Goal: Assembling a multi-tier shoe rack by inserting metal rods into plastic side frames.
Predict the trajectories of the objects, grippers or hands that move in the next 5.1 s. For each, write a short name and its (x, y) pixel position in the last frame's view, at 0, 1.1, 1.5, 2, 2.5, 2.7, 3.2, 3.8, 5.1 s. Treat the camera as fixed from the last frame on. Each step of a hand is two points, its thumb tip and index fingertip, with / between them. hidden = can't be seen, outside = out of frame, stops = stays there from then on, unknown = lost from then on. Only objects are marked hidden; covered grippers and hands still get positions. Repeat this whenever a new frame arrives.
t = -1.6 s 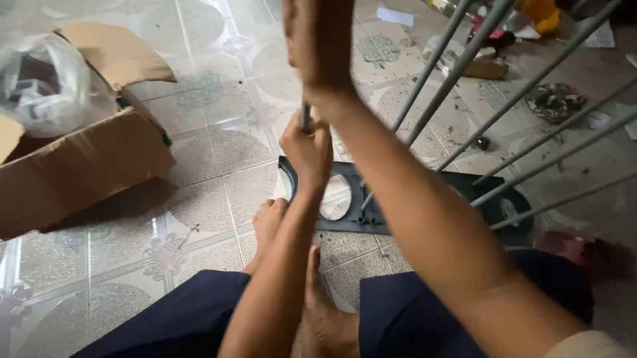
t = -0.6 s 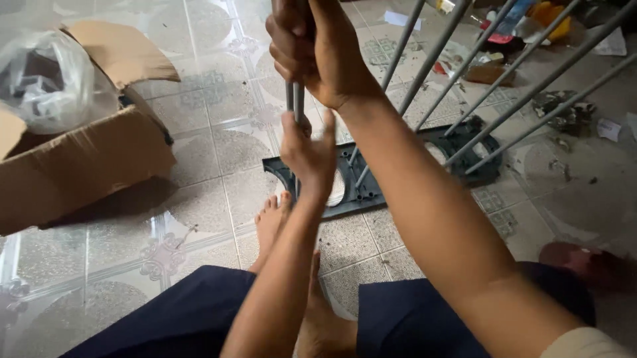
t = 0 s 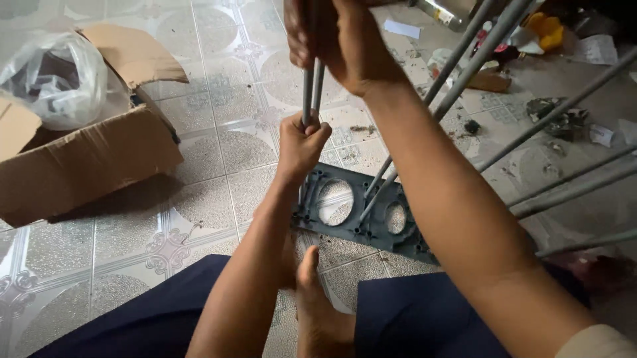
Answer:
dark plastic shoe rack with gray metal rods: (443, 134) (443, 137) (418, 104) (428, 97) (422, 95) (424, 95) (449, 137) (453, 158) (476, 119)
left hand: (328, 124)/(309, 136) (317, 123)/(316, 136) (311, 112)/(316, 134) (319, 114)/(313, 147) (322, 118)/(315, 147) (324, 126)/(321, 147) (337, 114)/(319, 137) (331, 115)/(323, 139) (311, 78)/(308, 99)
right hand: outside/(316, 41) outside/(320, 13) outside/(322, 6) outside/(303, 13) outside/(305, 17) outside/(311, 5) outside/(319, 21) outside/(318, 29) outside

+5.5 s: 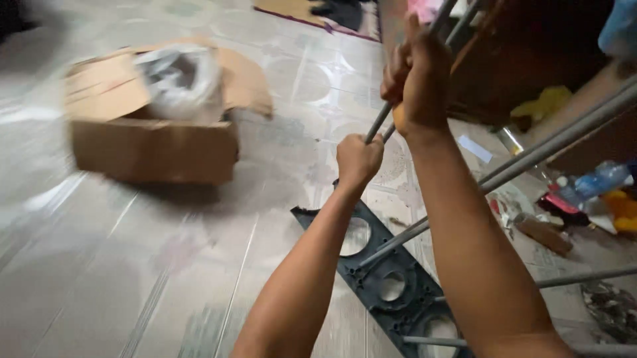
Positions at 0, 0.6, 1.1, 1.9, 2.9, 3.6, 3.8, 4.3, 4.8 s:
dark plastic shoe rack with gray metal rods: (488, 199) (517, 120) (492, 137) (500, 145) (503, 121) (510, 164) (510, 138) (522, 153) (514, 150)
left hand: (378, 132)/(372, 148) (344, 159)/(335, 180) (348, 147)/(338, 166) (359, 145)/(338, 164) (362, 136)/(342, 141) (352, 167)/(336, 168) (374, 140)/(360, 135) (376, 136)/(357, 139) (372, 144)/(355, 147)
right hand: (418, 21)/(414, 67) outside outside outside/(386, 10) outside outside/(407, 5) outside/(404, 13) outside/(409, 4) outside/(421, 20)

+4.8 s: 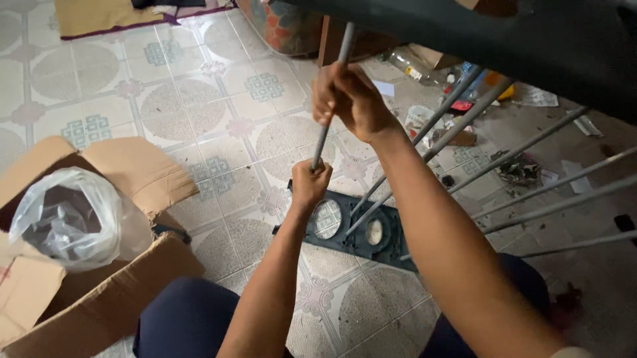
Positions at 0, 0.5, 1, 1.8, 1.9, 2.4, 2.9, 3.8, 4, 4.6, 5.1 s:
dark plastic shoe rack with gray metal rods: (448, 159) (455, 170) (445, 163) (509, 200) (501, 208) (507, 162) (443, 115) (412, 149) stops
left hand: (327, 165)/(314, 177) (332, 169)/(326, 178) (333, 164)/(329, 165) (452, 192)/(422, 168) (477, 179)/(458, 154) (466, 120)/(448, 154) (354, 94)/(366, 117) (370, 183)/(346, 182) (382, 193)/(360, 178) (387, 195)/(371, 171) (388, 194)/(373, 169)
right hand: (341, 62)/(336, 99) (334, 56)/(335, 108) (326, 58)/(329, 103) (419, 203)/(419, 186) (417, 215)/(420, 204) (566, 188)/(541, 190) (482, 93)/(468, 111) (414, 157)/(415, 164) (411, 160)/(411, 166) (409, 158)/(409, 164) (415, 157)/(413, 162)

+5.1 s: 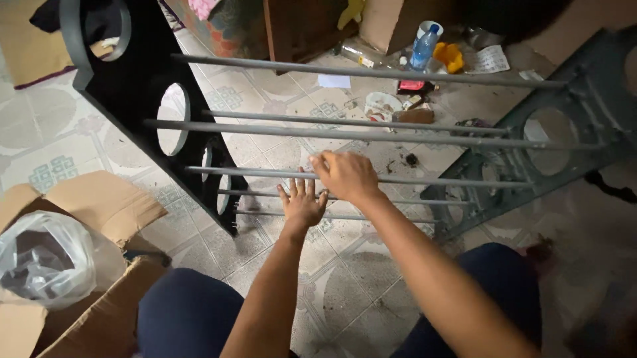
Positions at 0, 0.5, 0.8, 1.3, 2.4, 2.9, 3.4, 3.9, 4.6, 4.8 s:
dark plastic shoe rack with gray metal rods: (333, 144) (344, 139) (357, 140) (352, 144) (346, 141) (357, 141) stops
left hand: (326, 193)/(309, 173) (303, 173)/(297, 171) (329, 141)/(308, 114) (338, 142)/(320, 109) (332, 144)/(317, 112) (407, 58)/(386, 22) (381, 96)/(361, 52) (385, 83)/(360, 50) (390, 90)/(362, 49) (384, 86)/(356, 48)
right hand: (312, 159)/(320, 163) (320, 148)/(327, 151) (347, 149)/(360, 136) (343, 150)/(358, 120) (393, 151)/(392, 147) (408, 106)/(420, 79) (387, 87)/(397, 59) (393, 88)/(403, 58) (391, 99)/(405, 62) (388, 105)/(404, 67)

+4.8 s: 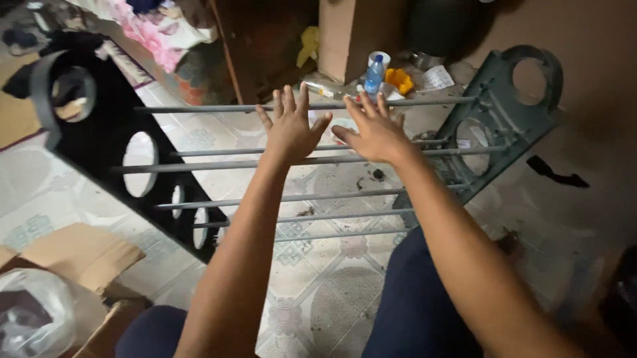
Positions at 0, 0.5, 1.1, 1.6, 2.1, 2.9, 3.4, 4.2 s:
dark plastic shoe rack with gray metal rods: (314, 169) (320, 182) (329, 179) (316, 182) (259, 130) (231, 35) (297, 78) (317, 15)
left hand: (330, 114)/(303, 83) (299, 121)/(264, 90) (303, 122)/(267, 89) (303, 129)/(273, 89) (256, 130)/(232, 96) (32, 62)/outside (119, 28)/(108, 65) outside
right hand: (333, 130)/(348, 96) (310, 139)/(322, 100) (312, 138)/(326, 98) (301, 136)/(311, 99) (264, 134)/(279, 98) (117, 39)/(152, 19) (290, 125)/(313, 115) (561, 138)/(573, 171)

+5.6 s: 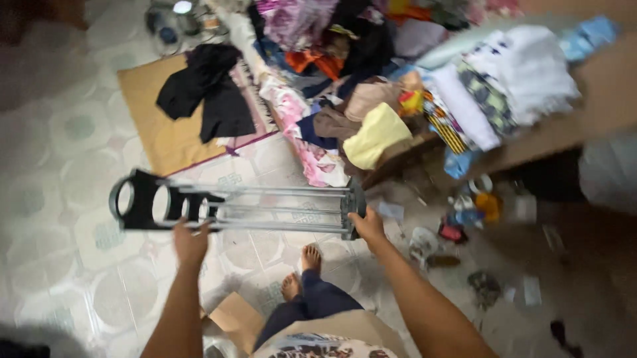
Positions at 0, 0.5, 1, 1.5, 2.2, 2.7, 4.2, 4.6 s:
dark plastic shoe rack with gray metal rods: (254, 207) (197, 170) (184, 162) (182, 179) (186, 162) (149, 140) hidden hidden
left hand: (208, 222)/(186, 217) (245, 193)/(238, 183) (217, 189)/(215, 181) (158, 192)/(149, 186) (112, 211)/(69, 211) (283, 129)/(298, 106) (635, 357)/(633, 356) outside
right hand: (350, 214)/(356, 212) (293, 194)/(299, 191) (286, 180)/(300, 175) (301, 161)/(308, 144) (287, 156)/(294, 142) (304, 127)/(300, 121) outside outside

